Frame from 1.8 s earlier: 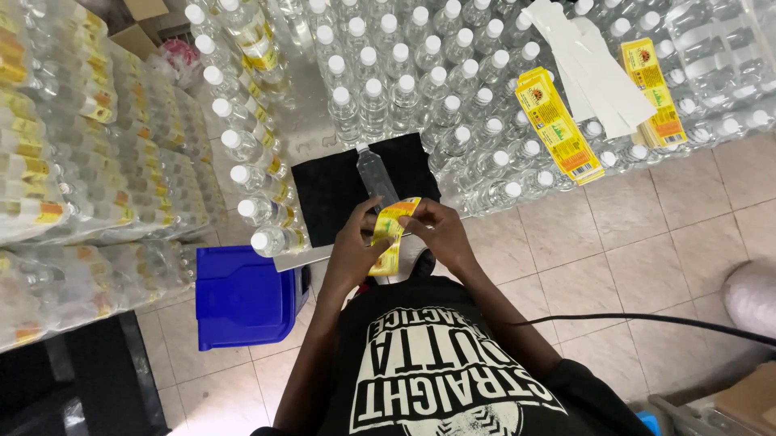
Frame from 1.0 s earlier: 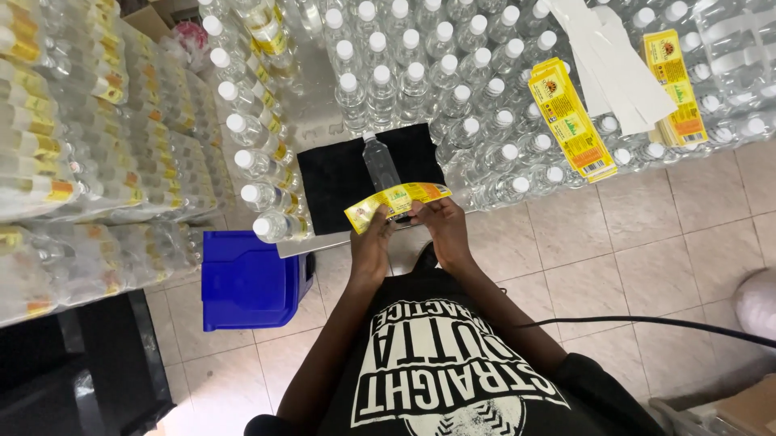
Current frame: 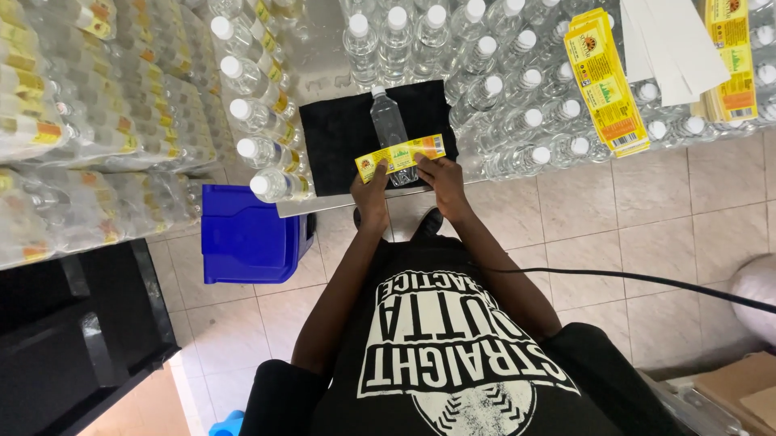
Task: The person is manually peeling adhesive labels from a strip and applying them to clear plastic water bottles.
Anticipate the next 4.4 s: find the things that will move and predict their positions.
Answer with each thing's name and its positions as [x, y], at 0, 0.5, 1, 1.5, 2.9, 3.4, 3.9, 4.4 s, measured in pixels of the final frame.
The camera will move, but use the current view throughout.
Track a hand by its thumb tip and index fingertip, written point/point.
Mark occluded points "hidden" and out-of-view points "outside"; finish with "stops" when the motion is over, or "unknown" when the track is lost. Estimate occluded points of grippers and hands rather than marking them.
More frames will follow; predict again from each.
clear plastic bottle with white cap: [390, 131] [390, 131] [390, 131] [390, 131] [353, 160] [400, 181] [479, 186] [670, 155]
yellow adhesive label: [400, 156] [400, 158] [399, 159] [401, 159] [400, 163] [448, 204] [510, 175] [575, 143]
left hand: [389, 160]/[382, 167] [388, 161]/[381, 168] [388, 163]/[380, 167] [390, 164]/[382, 169] [327, 128]/[302, 120] [419, 156]/[367, 125] [533, 203]/[493, 108] [583, 225]/[606, 193]
right hand: [414, 153]/[416, 160] [414, 155]/[415, 162] [414, 155]/[416, 164] [412, 157]/[416, 165] [419, 186]/[451, 138] [420, 220]/[434, 140] [457, 225]/[485, 148] [646, 143]/[670, 113]

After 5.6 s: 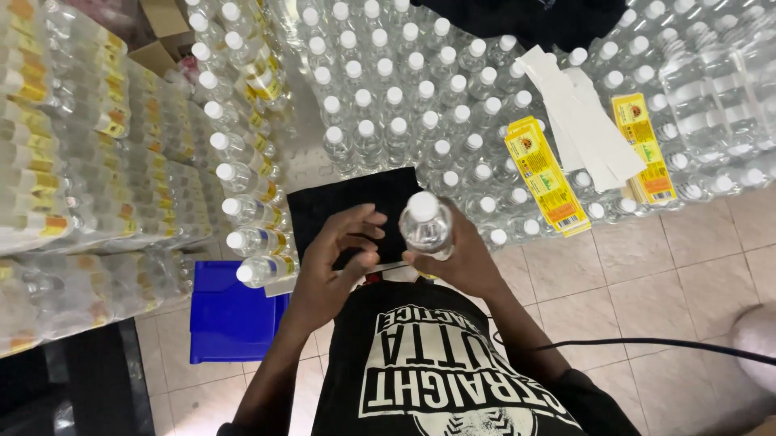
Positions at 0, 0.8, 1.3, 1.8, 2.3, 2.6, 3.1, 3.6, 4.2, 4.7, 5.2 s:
clear plastic bottle with white cap: [428, 228] [262, 102] [260, 95] stops
clear plastic bottle with white cap: hidden hidden hidden hidden [283, 24] [264, 41] [344, 207] [372, 205] [382, 217] stops
yellow adhesive label: hidden hidden hidden hidden hidden hidden [547, 170] [547, 170] [547, 170] [541, 170] [596, 218]
left hand: [380, 253]/[375, 208] [269, 94]/[264, 90] [256, 73]/[247, 69] [264, 46]/[247, 35] [279, 8]/outside [253, 29]/[251, 2] [339, 187]/[323, 150] [374, 217]/[362, 209] [377, 204]/[381, 211] [417, 230]/[431, 245] [457, 253]/[465, 251]
right hand: [407, 262]/[417, 210] [414, 234]/[429, 183] [414, 232]/[419, 197] [394, 229]/[397, 195] [410, 233]/[415, 208] [418, 239]/[417, 216] [335, 239]/[348, 181] [373, 224]/[391, 188] [508, 226]/[506, 205] [553, 232]/[555, 211] [623, 219]/[614, 211]

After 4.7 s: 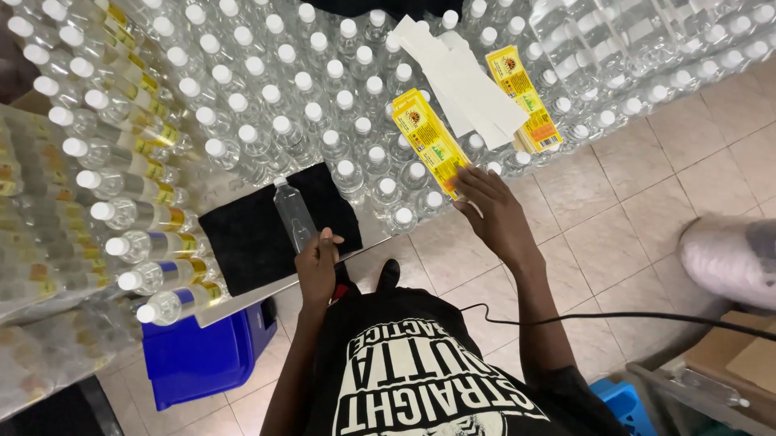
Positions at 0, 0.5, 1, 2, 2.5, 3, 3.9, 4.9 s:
yellow adhesive label: [433, 144] [484, 183] [379, 256] [358, 262] [357, 268] [373, 241] [371, 240] [528, 225]
white label backing strip: hidden [484, 183] [379, 256] [357, 262] [356, 267] [347, 248] [344, 244] [439, 160]
left hand: [323, 230]/[344, 242] [356, 247]/[365, 243] [361, 251]/[368, 233] [328, 257]/[328, 242] [336, 263]/[338, 235] [307, 248]/[308, 227] [315, 264]/[316, 240] [407, 113]/[427, 112]
right hand: [453, 204]/[451, 183] [500, 180]/[493, 174] [386, 248]/[379, 226] [355, 242]/[349, 228] [346, 256]/[348, 244] [385, 235]/[377, 239] [390, 243]/[388, 239] [570, 265]/[568, 259]

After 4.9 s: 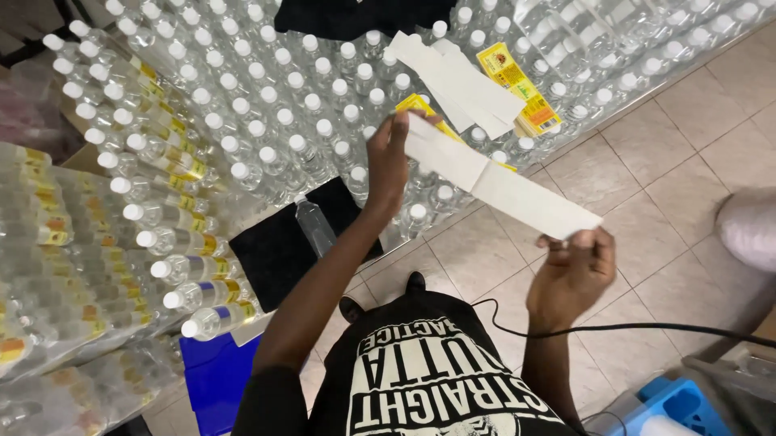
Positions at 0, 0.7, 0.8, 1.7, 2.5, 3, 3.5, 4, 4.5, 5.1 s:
yellow adhesive label: [537, 203] [534, 204] [457, 228] [304, 259] [315, 261] [324, 251] stops
white label backing strip: [443, 154] [503, 85] stops
left hand: [407, 112]/[426, 111] [430, 170]/[447, 186] [400, 222]/[429, 224] [289, 261]/[296, 251] [303, 266]/[305, 259] [316, 258]/[313, 264] stops
right hand: [583, 234]/[580, 230] [566, 229]/[555, 225] [489, 240]/[474, 236] [365, 276]/[349, 273] [330, 252]/[335, 250] [336, 243]/[344, 243] [335, 244]/[345, 243] [340, 245]/[349, 244] [340, 246]/[349, 245] [315, 259]/[335, 244]

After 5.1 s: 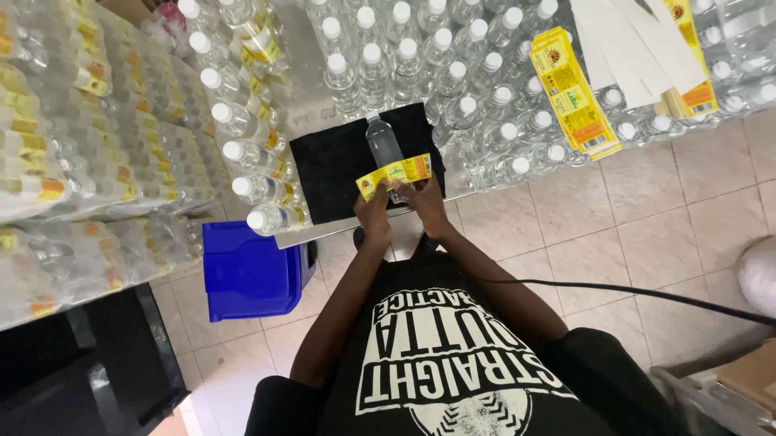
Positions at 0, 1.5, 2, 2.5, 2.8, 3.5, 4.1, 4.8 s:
clear plastic bottle with white cap: [386, 150] [402, 179] [489, 191] [606, 168] [557, 188] [419, 151] [282, 82] [257, 40]
yellow adhesive label: [394, 176] [450, 206] [415, 200] [530, 162] [495, 184] [398, 182] [299, 111] [274, 66]
left hand: [388, 181]/[381, 185] [437, 175]/[400, 145] [546, 218]/[502, 154] [551, 229]/[557, 201] [523, 204]/[510, 173] [386, 212]/[376, 163] [298, 91]/[287, 71] [258, 43]/[240, 30]
right hand: [389, 180]/[408, 171] [408, 226]/[438, 147] [469, 237]/[486, 171] [575, 163]/[597, 137] [513, 196]/[548, 163] [392, 180]/[410, 130] [309, 142]/[332, 79] [401, 122]/[410, 87]

